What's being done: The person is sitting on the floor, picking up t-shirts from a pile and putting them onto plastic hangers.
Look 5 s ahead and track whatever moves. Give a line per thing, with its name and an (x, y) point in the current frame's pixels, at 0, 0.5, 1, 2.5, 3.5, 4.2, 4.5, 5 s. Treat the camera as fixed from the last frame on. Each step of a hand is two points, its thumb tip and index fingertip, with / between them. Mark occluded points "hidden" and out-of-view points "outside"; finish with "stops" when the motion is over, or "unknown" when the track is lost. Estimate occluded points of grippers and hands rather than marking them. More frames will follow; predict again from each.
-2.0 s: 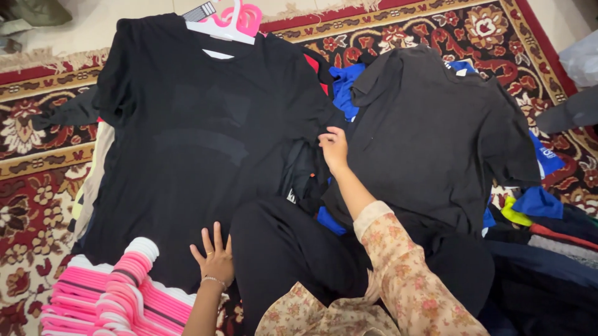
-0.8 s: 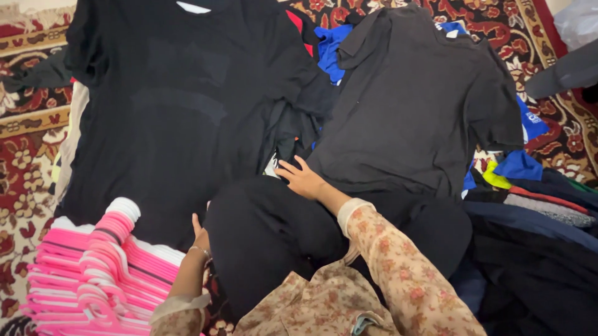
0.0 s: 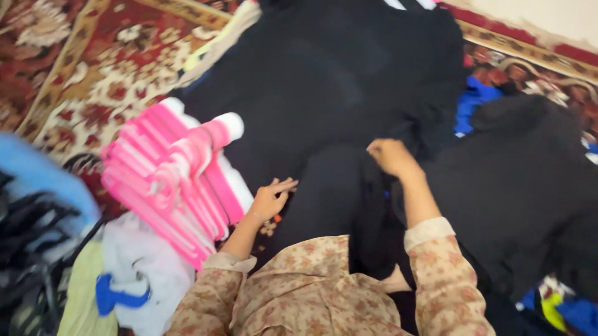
dark grey t-shirt: (514, 191) (514, 191) (514, 191) (514, 191) (514, 191) (514, 191) (514, 191) (503, 200)
pink plastic hanger: hidden (135, 218) (138, 219) (104, 186) (458, 79) (566, 238) (577, 240) (564, 248)
left hand: (285, 192)/(297, 184) (163, 230)/(157, 219) (170, 228)/(153, 226) (161, 215)/(133, 212) (337, 167)/(345, 149) (455, 186)/(462, 182) (440, 182)/(445, 171) (439, 180)/(438, 174)
right hand: (373, 152)/(371, 152) (211, 212)/(210, 207) (226, 212)/(225, 210) (222, 214)/(221, 210) (446, 109)/(443, 103) (562, 260)/(553, 253) (572, 262)/(567, 261) (573, 273)/(566, 273)

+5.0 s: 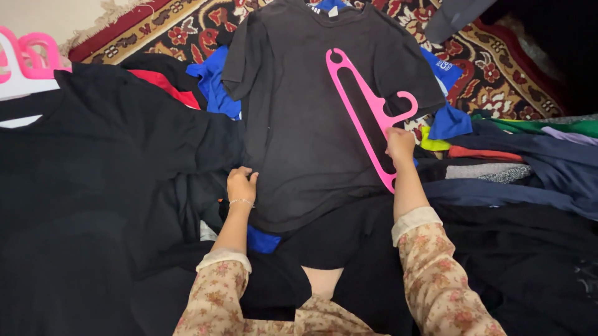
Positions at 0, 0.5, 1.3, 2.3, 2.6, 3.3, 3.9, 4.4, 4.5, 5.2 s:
dark grey t-shirt: (318, 112) (314, 115) (315, 113) (320, 147) (324, 169) (330, 170) (325, 179) (325, 178) (325, 185) (320, 198)
pink plastic hanger: (369, 117) (378, 127) (379, 133) (397, 199) (398, 211) (389, 91) (367, 97) (381, 108) (385, 109) (319, 129)
left hand: (256, 175)/(250, 172) (258, 177)/(243, 173) (243, 161)/(234, 165) (229, 231)/(246, 210) (238, 244)/(248, 222) (279, 146)/(276, 133) (254, 127)/(246, 123) (225, 163)/(215, 158) (219, 177)/(207, 173) (264, 148)/(260, 139)
right hand: (389, 129)/(388, 130) (398, 134)/(398, 142) (404, 139)/(406, 143) (435, 196)/(425, 203) (429, 206)/(421, 214) (404, 106)/(396, 110) (382, 102)/(382, 105) (396, 107)/(400, 115) (402, 107)/(404, 115) (338, 123)/(341, 125)

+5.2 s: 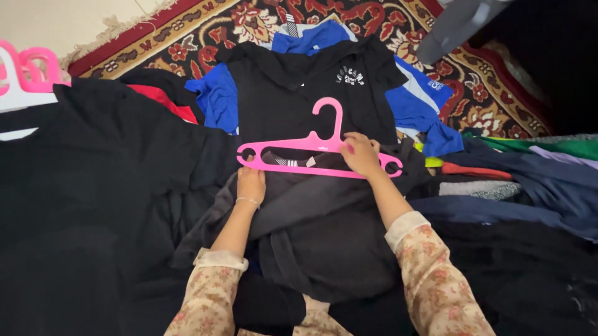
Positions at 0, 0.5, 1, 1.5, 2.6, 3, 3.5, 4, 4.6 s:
pink plastic hanger: (320, 152) (324, 147) (351, 130) (357, 153) (354, 157) (353, 157) (351, 158) (348, 159) (343, 161)
left hand: (263, 170)/(259, 160) (258, 163)/(254, 156) (266, 175)/(268, 173) (268, 174)/(266, 162) (260, 168)/(261, 163) (260, 169)/(262, 164) (263, 171)/(271, 156) (268, 173)/(273, 159) (277, 179)/(273, 161)
right hand: (340, 148)/(343, 149) (350, 146)/(353, 144) (374, 132)/(377, 129) (373, 145)/(373, 138) (372, 147)/(373, 141) (371, 148)/(371, 142) (370, 147)/(370, 142) (366, 150)/(366, 143) (363, 153)/(362, 145)

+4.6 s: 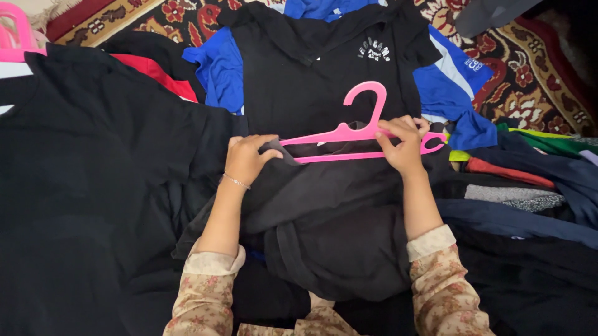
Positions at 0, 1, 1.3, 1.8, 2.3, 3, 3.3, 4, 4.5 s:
dark grey t-shirt: (322, 215) (317, 210) (319, 209) (320, 209) (321, 207) (322, 205) (321, 205) (321, 195) (334, 168)
pink plastic hanger: (353, 140) (304, 120) (303, 119) (308, 129) (304, 134) (303, 133) (308, 130) (339, 110) (347, 56)
left hand: (281, 157)/(277, 138) (279, 141)/(272, 130) (276, 142)/(270, 129) (276, 147)/(276, 134) (269, 153)/(273, 142) (268, 150)/(269, 139) (273, 148)/(272, 137) (270, 135)/(269, 115) (323, 163)/(321, 135)
right hand: (375, 132)/(376, 124) (325, 154)/(316, 147) (330, 154)/(333, 152) (370, 128)/(366, 131) (383, 126)/(383, 137) (382, 121)/(382, 129) (374, 122)/(380, 133) (359, 110)/(362, 106) (368, 51)/(369, 51)

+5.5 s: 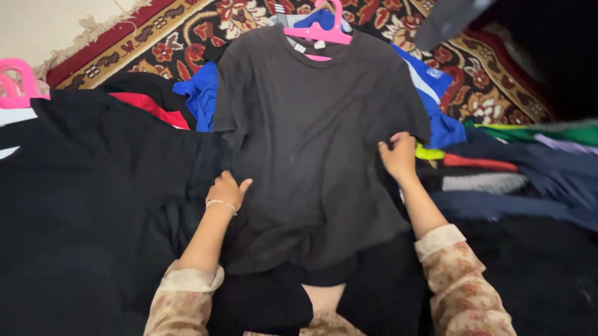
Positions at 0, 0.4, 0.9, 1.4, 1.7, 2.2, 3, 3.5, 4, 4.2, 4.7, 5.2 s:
dark grey t-shirt: (318, 154) (318, 146) (332, 183) (330, 229) (322, 205) (325, 181) (318, 168) (317, 182) (307, 184) (311, 179) (253, 148) (56, 199)
pink plastic hanger: (327, 37) (327, 37) (327, 37) (327, 37) (327, 37) (327, 37) (324, 44) (322, 75) (328, 79) (325, 74) (275, 16) outside
left hand: (249, 181)/(227, 180) (234, 181)/(224, 181) (216, 213)/(214, 209) (208, 294)/(216, 261) (218, 279)/(224, 257) (241, 159)/(236, 150) (215, 132)/(207, 132) (224, 124)/(223, 142) (209, 146)/(180, 125) (197, 135)/(145, 112) (81, 170)/(25, 129) outside
right hand: (381, 145)/(392, 140) (383, 168)/(385, 169) (418, 252)/(409, 240) (436, 324)/(430, 296) (421, 324)/(431, 299) (405, 151)/(408, 147) (412, 130)/(423, 129) (383, 97)/(382, 93) (371, 97)/(375, 88) (372, 93)/(371, 86) (329, 47)/(329, 36) (106, 65)/(101, 53)

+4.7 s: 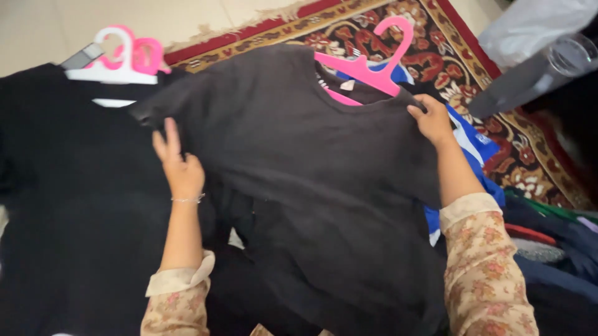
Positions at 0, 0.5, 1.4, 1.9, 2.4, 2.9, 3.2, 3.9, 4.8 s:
dark grey t-shirt: (322, 177) (162, 175) (131, 179) (108, 189) (117, 180) (98, 197) (100, 199) (79, 218) (126, 213)
pink plastic hanger: (369, 77) (138, 74) (80, 60) (82, 66) (35, 96) (35, 96) hidden hidden hidden
left hand: (187, 157)/(170, 116) outside (19, 233)/(39, 225) outside (35, 331)/(37, 316) (21, 329)/outside outside outside outside
right hand: (408, 110)/(410, 101) (232, 84)/(232, 75) (185, 71)/(184, 62) (184, 73)/(185, 66) (154, 103)/(144, 75) (208, 256)/(209, 250) (243, 260)/(230, 246) (179, 240)/(176, 233) outside

